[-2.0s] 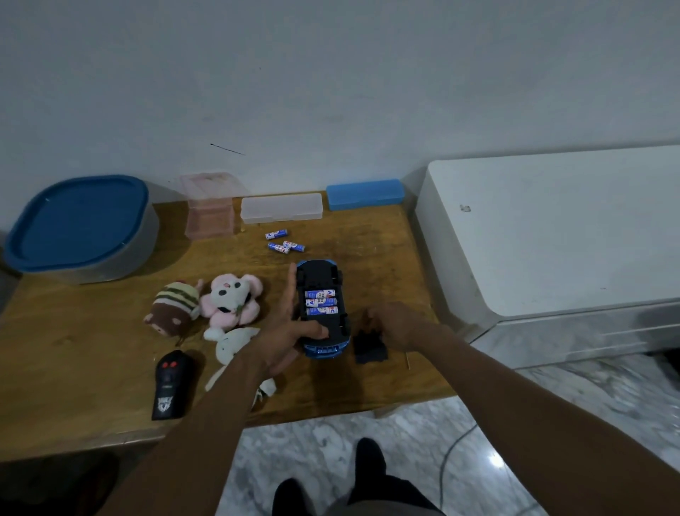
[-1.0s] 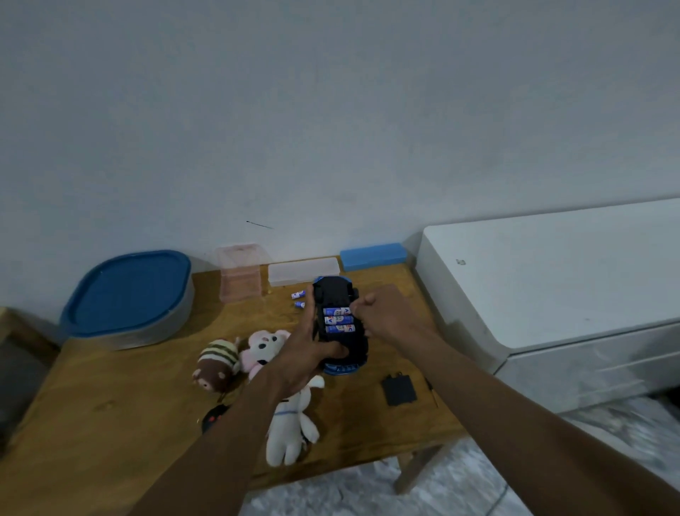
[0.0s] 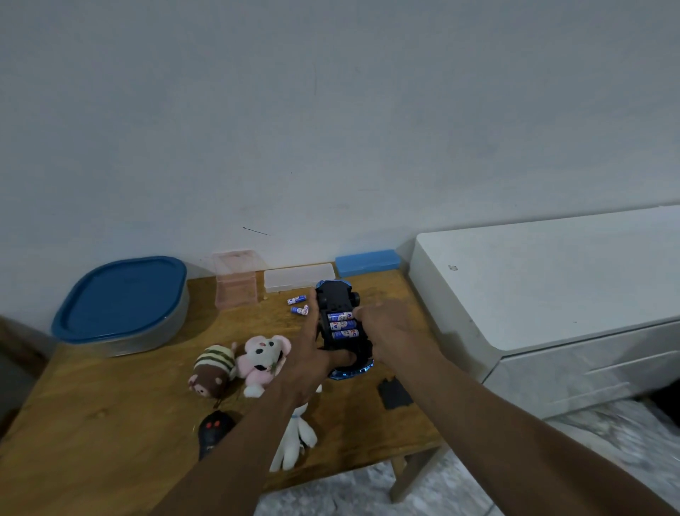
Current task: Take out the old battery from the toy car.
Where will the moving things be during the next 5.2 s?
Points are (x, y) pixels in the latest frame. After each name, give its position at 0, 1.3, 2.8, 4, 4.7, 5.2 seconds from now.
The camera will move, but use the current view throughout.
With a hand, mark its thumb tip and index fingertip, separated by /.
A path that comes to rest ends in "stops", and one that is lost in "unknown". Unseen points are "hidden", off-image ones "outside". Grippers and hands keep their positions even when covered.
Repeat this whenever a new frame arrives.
blue and black toy car: (343, 329) (333, 334) (351, 363) (338, 340) (330, 331) (331, 333)
blue and white old battery: (340, 316) (335, 310) hidden (378, 347) (375, 356) (370, 351)
blue and white old battery: (342, 325) (332, 328) (347, 351) (378, 323) (373, 333) (375, 325)
blue and white old battery: (344, 334) (334, 338) (353, 361) (342, 345) (336, 338) (337, 336)
left hand: (352, 358)/(315, 289) (340, 360)/(313, 295) (350, 387)/(346, 322) (351, 370)/(336, 322) (346, 363)/(325, 307) (345, 362)/(327, 308)
right hand: (349, 312)/(354, 315) (348, 296)/(347, 299) (346, 345)/(339, 346) (363, 323)/(357, 328) (355, 331)/(346, 332) (351, 328)/(349, 323)

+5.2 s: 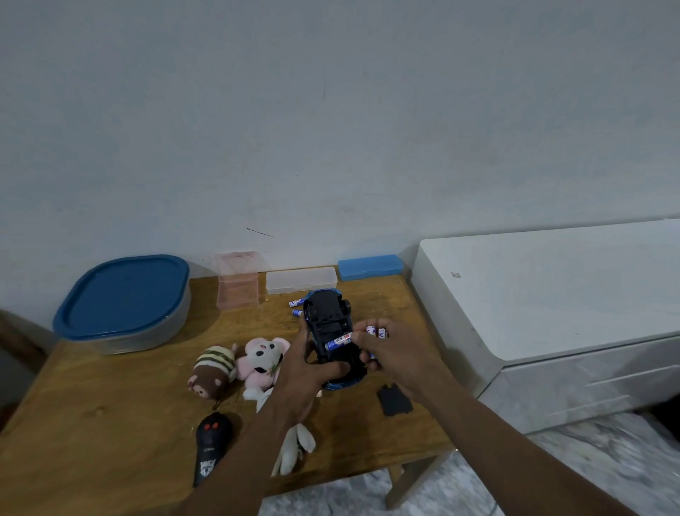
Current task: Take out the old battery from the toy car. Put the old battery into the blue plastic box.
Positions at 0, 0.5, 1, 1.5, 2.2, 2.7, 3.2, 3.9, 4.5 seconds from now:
blue and black toy car: (333, 338) (339, 343) (341, 363) (345, 389) (341, 390) (327, 397) stops
blue and white old battery: (372, 359) (365, 345) (390, 350) (408, 363) (422, 361) (432, 345) (432, 302) hidden hidden
blue and white old battery: (377, 332) (374, 324) (387, 340) (406, 358) (417, 358) (426, 341) (429, 299) hidden hidden
blue and white old battery: (339, 342) (347, 338) (381, 342) (405, 361) (416, 358) (423, 340) (429, 299) hidden hidden
left hand: (346, 368)/(330, 313) (350, 371)/(332, 315) (352, 391)/(344, 343) (362, 409)/(347, 367) (356, 405)/(348, 388) (346, 368)/(334, 359) (366, 297)/(346, 285) (369, 268)/(358, 253) (367, 267)/(366, 253)
right hand: (353, 334)/(351, 329) (350, 313)/(345, 320) (373, 314)/(368, 327) (390, 333)/(391, 339) (403, 338)/(396, 336) (414, 323)/(409, 326) (414, 282)/(415, 290) (399, 272)/(398, 266) (397, 268)/(395, 267)

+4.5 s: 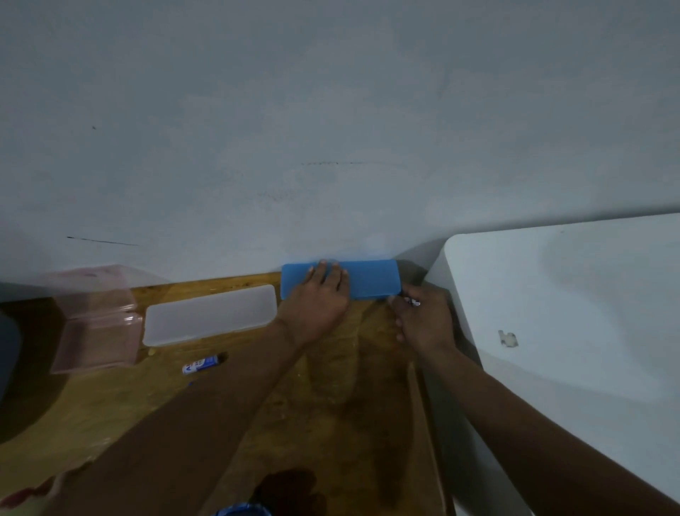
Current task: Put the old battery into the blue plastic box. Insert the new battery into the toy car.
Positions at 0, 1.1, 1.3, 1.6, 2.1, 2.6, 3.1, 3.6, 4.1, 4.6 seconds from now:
blue and black toy car: (244, 511) (244, 511) (244, 511) (244, 511) (244, 511) (244, 511) (244, 511) (244, 511) (244, 511) (279, 505)
blue and white old battery: hidden hidden (387, 304) (359, 285) (357, 288) hidden hidden hidden hidden hidden
blue and white old battery: hidden hidden (387, 304) (359, 285) (357, 288) hidden hidden hidden hidden hidden
blue and white old battery: hidden hidden (387, 304) (359, 285) (357, 288) hidden hidden hidden hidden hidden
left hand: (339, 289)/(341, 257) (341, 266)/(339, 271) (335, 258)/(326, 268) (331, 256)/(326, 266) (334, 282)/(341, 268) (317, 332)/(330, 305) (332, 307)/(342, 283) (305, 341)/(300, 304) outside/(184, 514) outside
right hand: (394, 293)/(393, 287) (405, 301)/(404, 293) (375, 289)/(379, 282) (359, 282)/(359, 268) (405, 306)/(403, 288) (386, 299)/(390, 282) (391, 307)/(392, 289) (373, 343)/(376, 330) outside/(303, 482) outside

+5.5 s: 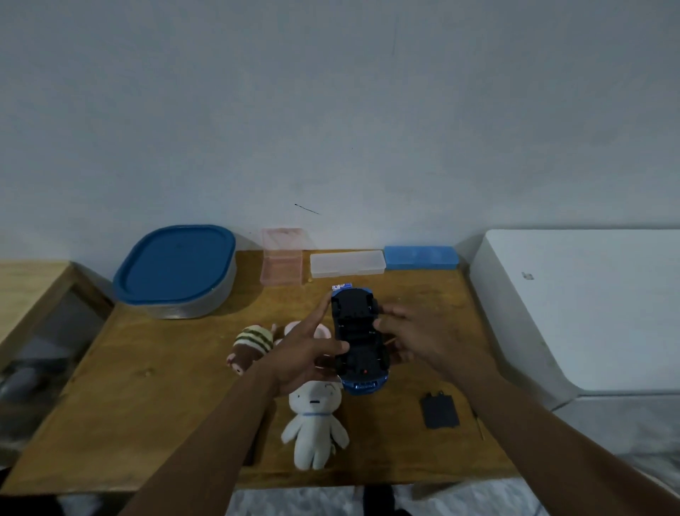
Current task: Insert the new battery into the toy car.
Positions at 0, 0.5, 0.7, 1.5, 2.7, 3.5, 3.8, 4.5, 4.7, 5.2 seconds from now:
blue and black toy car: (359, 340) (331, 307) (327, 308) (339, 305) (350, 305) (339, 300) (335, 303) (332, 296) (330, 295) (324, 284)
blue and white new battery: (360, 300) (360, 300) (354, 299) (366, 267) (353, 284) (330, 285) (327, 287) (324, 269) (323, 270) (319, 261)
left hand: (347, 350)/(336, 292) (320, 297)/(307, 259) (317, 295)/(305, 258) (327, 305)/(312, 257) (342, 311)/(328, 259) (318, 309)/(312, 254) (321, 313)/(314, 257) (322, 294)/(312, 245) stops
right hand: (376, 321)/(368, 310) (357, 280)/(351, 279) (354, 289)/(350, 283) (370, 263)/(364, 251) (361, 272)/(366, 273) (334, 278)/(356, 266) (334, 280)/(351, 270) (342, 300)/(341, 301) (339, 296)/(336, 292) (358, 264)/(351, 247)

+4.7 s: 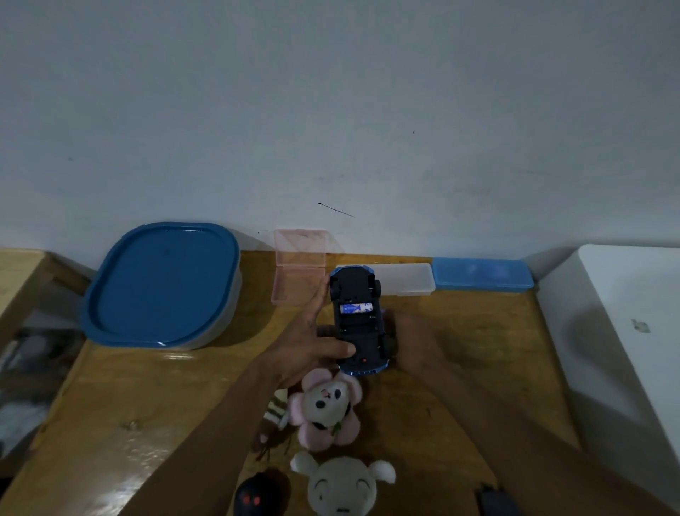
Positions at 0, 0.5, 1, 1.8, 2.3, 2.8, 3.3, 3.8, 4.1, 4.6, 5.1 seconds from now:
blue and black toy car: (359, 319) (357, 322) (375, 334) (380, 322) (369, 320) (345, 312) (340, 310) (355, 319) (370, 318) (376, 319) (378, 310)
blue and white new battery: (356, 307) (354, 308) (371, 318) (364, 312) (359, 308) (343, 301) (338, 300) (351, 306) (366, 305) (374, 304) (374, 295)
blue and white new battery: hidden (409, 310) (388, 323) (372, 320) (363, 319) (344, 311) (340, 309) (352, 316) (367, 317) (372, 316) (372, 307)
blue and white new battery: (382, 314) (382, 314) (382, 314) (382, 314) (382, 314) (382, 314) (375, 315) (417, 303) (424, 320) (400, 319) (374, 319)
left hand: (352, 355)/(340, 279) (351, 361)/(342, 282) (372, 375)/(355, 281) (373, 363)/(362, 272) (361, 360)/(353, 280) (345, 348)/(330, 280) (336, 345)/(321, 279) (348, 357)/(339, 285) (362, 359)/(348, 279) (371, 359)/(356, 276) (370, 352)/(352, 262)
right hand: (374, 334)/(370, 326) (412, 321)/(403, 293) (398, 308)/(398, 299) (379, 309)/(367, 308) (371, 303)/(365, 296) (391, 302)/(386, 292) (378, 315)/(377, 315) (410, 305)/(414, 283) (421, 310)/(416, 296) (414, 309)/(401, 297) (392, 302)/(398, 300)

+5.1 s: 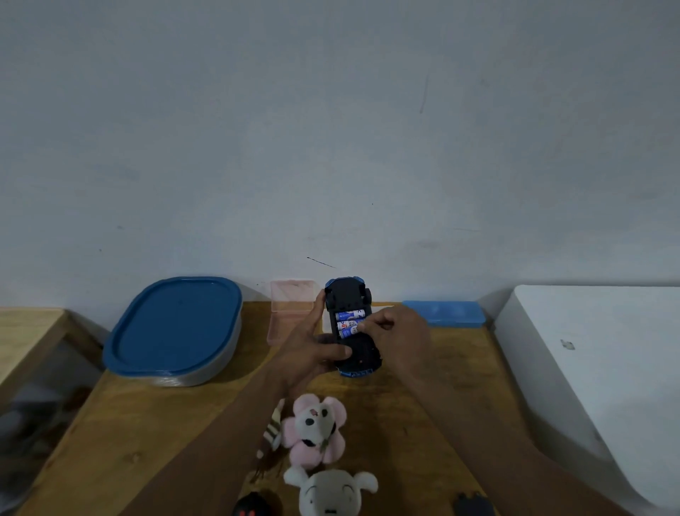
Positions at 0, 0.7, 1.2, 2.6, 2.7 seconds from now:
blue and black toy car: (353, 327) (356, 322) (355, 326) (360, 347) (366, 355)
blue and white new battery: (350, 315) (354, 311) (349, 316) (358, 333) (364, 341)
blue and white new battery: (348, 325) (355, 320) (347, 324) (358, 342) (364, 350)
blue and white new battery: (350, 332) (356, 328) (350, 331) (360, 351) (364, 361)
left hand: (348, 360)/(332, 292) (353, 353)/(334, 289) (352, 356)/(336, 294) (354, 377)/(339, 307) (362, 389)/(346, 312)
right hand: (363, 318)/(368, 319) (367, 317)/(373, 322) (356, 321)/(362, 314) (374, 333)/(380, 328) (382, 342)/(388, 330)

